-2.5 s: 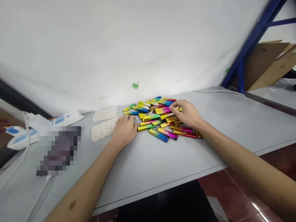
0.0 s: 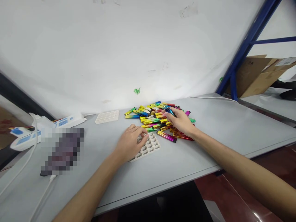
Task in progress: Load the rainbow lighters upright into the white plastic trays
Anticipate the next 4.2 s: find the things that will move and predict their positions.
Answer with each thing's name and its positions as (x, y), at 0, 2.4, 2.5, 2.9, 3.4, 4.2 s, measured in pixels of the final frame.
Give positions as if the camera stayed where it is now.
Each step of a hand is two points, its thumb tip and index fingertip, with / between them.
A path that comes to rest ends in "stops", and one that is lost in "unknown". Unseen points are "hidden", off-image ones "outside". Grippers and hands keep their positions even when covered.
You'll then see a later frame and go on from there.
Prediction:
blue and gold lighter: (172, 112) (173, 114) (174, 114) (147, 123) (128, 137) (129, 137)
left hand: (147, 135)/(147, 136) (146, 136)/(146, 137) (143, 139)/(142, 137) (137, 158)/(132, 138) stops
right hand: (165, 112)/(163, 114) (173, 107)/(174, 120) (174, 106)/(172, 119) (146, 124)/(149, 123) (128, 140)/(130, 136) (173, 141)/(173, 137)

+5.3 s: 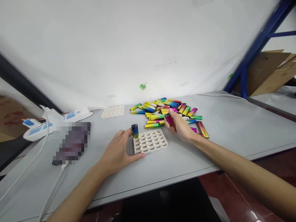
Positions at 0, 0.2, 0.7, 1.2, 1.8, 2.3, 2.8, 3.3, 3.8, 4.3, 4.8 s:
white plastic tray: (150, 141) (150, 141) (150, 141) (152, 143) (159, 144) (161, 142) (160, 144) (152, 140) (152, 142) (150, 143) (148, 144)
blue and gold lighter: (135, 131) (135, 131) (135, 131) (136, 132) (145, 131) (146, 131) (146, 131) (135, 129) (136, 130) (133, 132) (131, 133)
pink and gold lighter: (170, 121) (171, 121) (172, 118) (169, 118) (155, 128) (153, 128) (152, 129) (143, 129) (142, 129) (140, 131) (138, 131)
blue and gold lighter: hidden hidden hidden hidden hidden hidden hidden (171, 118) (167, 113) (162, 113) (172, 118)
left hand: (143, 153)/(135, 133) (143, 153)/(136, 133) (143, 154)/(136, 134) (144, 155)/(136, 134) (154, 163)/(150, 138) (155, 154)/(153, 134) (149, 135)/(145, 138) (141, 133)/(136, 135) (145, 134)/(138, 135) (144, 136)/(138, 135) (142, 137)/(137, 135)
right hand: (168, 109)/(170, 127) (167, 111)/(173, 127) (169, 109)/(173, 125) (170, 108)/(165, 122) (155, 131)/(157, 123) (152, 130)/(153, 123) (152, 133)/(151, 126) (169, 120)/(167, 118) (165, 116)/(165, 113) (165, 120)/(163, 114) (171, 107)/(169, 124)

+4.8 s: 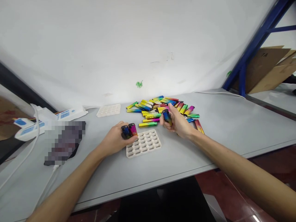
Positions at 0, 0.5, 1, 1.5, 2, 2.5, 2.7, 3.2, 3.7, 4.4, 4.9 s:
white plastic tray: (143, 143) (143, 144) (144, 143) (148, 146) (148, 148) (149, 145) (146, 145) (144, 145) stops
blue and gold lighter: (126, 132) (126, 132) (126, 132) (132, 134) (132, 134) (133, 133) (130, 133) (128, 133) stops
pink and gold lighter: (133, 130) (133, 131) (134, 131) (139, 132) (139, 133) (139, 132) (137, 131) (135, 131) stops
blue and gold lighter: (167, 117) (169, 116) (168, 117) (148, 125) (145, 129) (147, 130) (145, 130) (141, 130) stops
green and gold lighter: (148, 124) (148, 124) (148, 124) (148, 124) (148, 124) (148, 124) (148, 124) (151, 126) (156, 119) (162, 114) (161, 118)
left hand: (138, 136)/(133, 135) (138, 136)/(133, 135) (140, 137)/(134, 135) (144, 139)/(137, 137) (145, 138)/(136, 136) (146, 137)/(137, 134) (144, 137)/(135, 134) (141, 139)/(132, 134) (140, 137)/(130, 136) stops
right hand: (166, 105)/(164, 123) (166, 107)/(170, 122) (166, 108)/(167, 124) (149, 128)/(153, 127) (146, 134)/(148, 131) (156, 119)/(151, 120) (156, 123)/(156, 121) (158, 127)/(158, 125) (163, 109)/(163, 113) (161, 113)/(156, 108) (162, 109)/(165, 125)

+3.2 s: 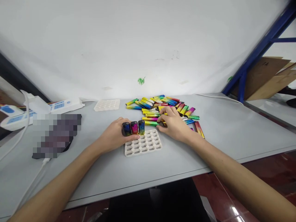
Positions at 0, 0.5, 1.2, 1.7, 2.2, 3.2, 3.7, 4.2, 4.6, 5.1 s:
green and gold lighter: (152, 123) (160, 117) (166, 111) (165, 116) (164, 119) (164, 120) (164, 118) (155, 120) (151, 125) (149, 127)
right hand: (158, 126)/(158, 123) (165, 107)/(165, 112) (163, 111)/(158, 106) (165, 107)/(166, 123) (163, 113)/(165, 127) (164, 111)/(165, 125) (164, 111)/(165, 123) (154, 123)/(156, 120) (150, 129)/(150, 122) (149, 128)/(151, 129)

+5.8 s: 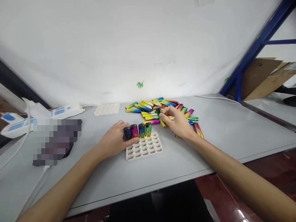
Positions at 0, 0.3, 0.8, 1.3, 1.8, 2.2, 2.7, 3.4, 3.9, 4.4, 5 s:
green and gold lighter: (160, 117) (162, 115) (166, 116) (172, 117) (159, 120) (157, 127) (154, 124) stops
silver and gold lighter: hidden hidden hidden hidden hidden hidden hidden (166, 120) (166, 113) (169, 113) (176, 112)
left hand: (140, 138)/(129, 138) (140, 138)/(129, 138) (140, 137)/(129, 138) (140, 137)/(129, 138) (140, 138)/(131, 137) (140, 137)/(131, 137) (139, 138)/(131, 137) (135, 133)/(127, 131) (132, 134)/(123, 133) (130, 131)/(126, 130) (131, 131)/(127, 131)

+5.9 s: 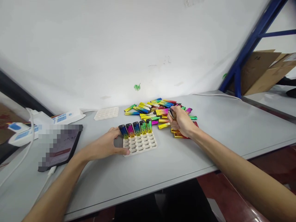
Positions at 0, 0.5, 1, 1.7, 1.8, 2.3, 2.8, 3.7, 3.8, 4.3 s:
silver and gold lighter: (173, 114) (169, 115) (128, 136) stops
silver and gold lighter: (165, 125) (165, 125) hidden hidden hidden (166, 125) (167, 120) (170, 115) (172, 115) (173, 117)
left hand: (129, 151)/(130, 135) (134, 149)/(133, 135) (133, 146)/(129, 141) (133, 145)/(128, 142) (133, 146)/(126, 141) (132, 146)/(124, 140) (133, 141)/(128, 137) (133, 138)/(129, 133) (134, 140)/(128, 136) (135, 140)/(128, 138)
right hand: (169, 106)/(174, 120) (166, 108)/(168, 112) (127, 138)/(130, 133) (125, 137)/(140, 138) (132, 128)/(147, 131) (174, 125)/(173, 122) (169, 119)/(168, 116) (169, 107)/(171, 119) (170, 107)/(175, 122) (170, 108)/(178, 122)

